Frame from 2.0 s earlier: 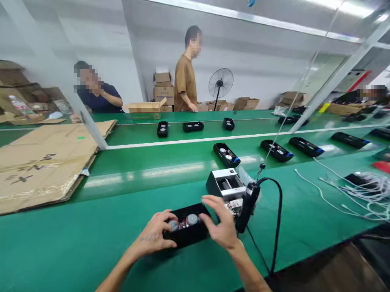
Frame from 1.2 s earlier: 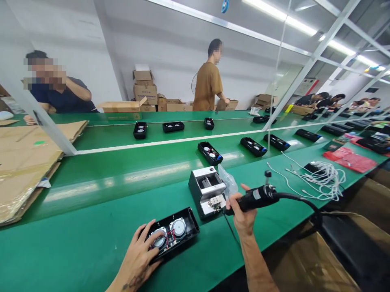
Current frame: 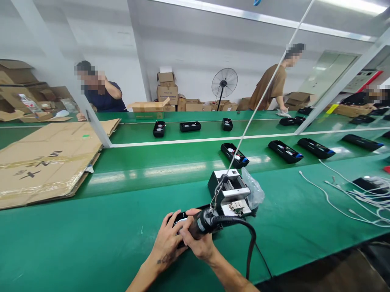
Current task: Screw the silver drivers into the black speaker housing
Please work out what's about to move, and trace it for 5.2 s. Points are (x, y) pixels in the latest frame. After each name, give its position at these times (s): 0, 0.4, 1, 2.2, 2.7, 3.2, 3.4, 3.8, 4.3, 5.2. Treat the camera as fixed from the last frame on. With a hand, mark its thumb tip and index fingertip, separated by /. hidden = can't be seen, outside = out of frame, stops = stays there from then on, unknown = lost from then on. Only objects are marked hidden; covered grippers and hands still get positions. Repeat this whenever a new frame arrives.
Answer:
black speaker housing with silver drivers: (190, 226) (191, 224) (187, 229) (184, 228) stops
black corded electric screwdriver: hidden hidden hidden (266, 204) (239, 224) (232, 222) (245, 224) (245, 226) (244, 227) hidden
left hand: (185, 236)/(192, 224) (186, 237)/(191, 224) (178, 248)/(176, 235) (193, 237)/(193, 235) (193, 235)/(192, 237) (195, 237)/(194, 237) (198, 239)/(196, 233) (195, 235)/(197, 238) (200, 240)/(193, 231) (193, 235)/(192, 236)

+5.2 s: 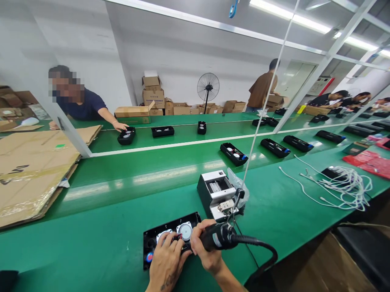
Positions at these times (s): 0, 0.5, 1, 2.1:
black corded electric screwdriver: hidden hidden (252, 215) (236, 203)
left hand: (183, 244)/(183, 244) (184, 244)/(185, 246) (163, 254)/(162, 253) (165, 257)/(162, 260)

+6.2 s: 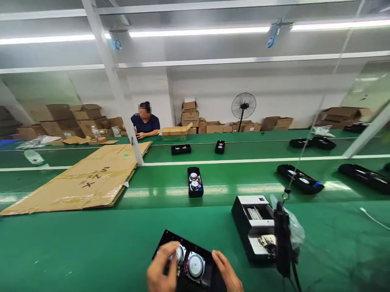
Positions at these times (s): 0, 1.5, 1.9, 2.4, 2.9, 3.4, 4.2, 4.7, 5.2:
black speaker housing with silver drivers: (189, 264) (209, 264) (207, 262) (210, 264) (211, 263) (211, 250) (210, 245) (210, 247) (213, 263)
left hand: (175, 252)/(178, 247) (191, 263)/(189, 260) (191, 268)/(190, 267) (194, 272)/(198, 267) (193, 285)/(201, 272) (198, 280)/(200, 267) (204, 267)/(192, 253) (202, 268)/(198, 256) (201, 288)/(198, 281)

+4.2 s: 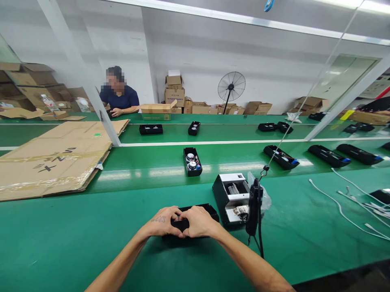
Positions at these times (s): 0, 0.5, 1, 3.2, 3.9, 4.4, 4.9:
black speaker housing with silver drivers: (190, 220) (191, 221) (192, 234) (193, 227) (194, 227) stops
black corded electric screwdriver: (253, 208) (253, 208) (257, 207) hidden hidden (273, 235) (299, 205)
left hand: (184, 239)/(173, 229) (182, 240)/(179, 230) (182, 254)/(179, 250) (193, 246)/(193, 234) (193, 247)/(192, 239) (190, 250)/(186, 244) (192, 247)/(185, 244)
right hand: (180, 237)/(178, 223) (184, 234)/(179, 220) (250, 208)/(260, 202) unknown

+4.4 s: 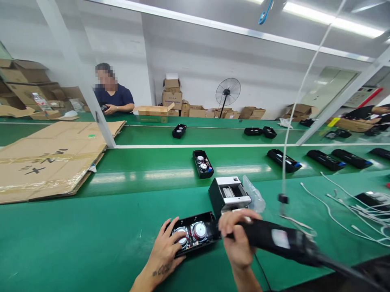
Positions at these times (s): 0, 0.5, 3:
black corded electric screwdriver: (268, 238) (293, 209) (235, 237)
right hand: (238, 224)/(243, 216) (262, 197)/(275, 194) (211, 231)/(215, 225)

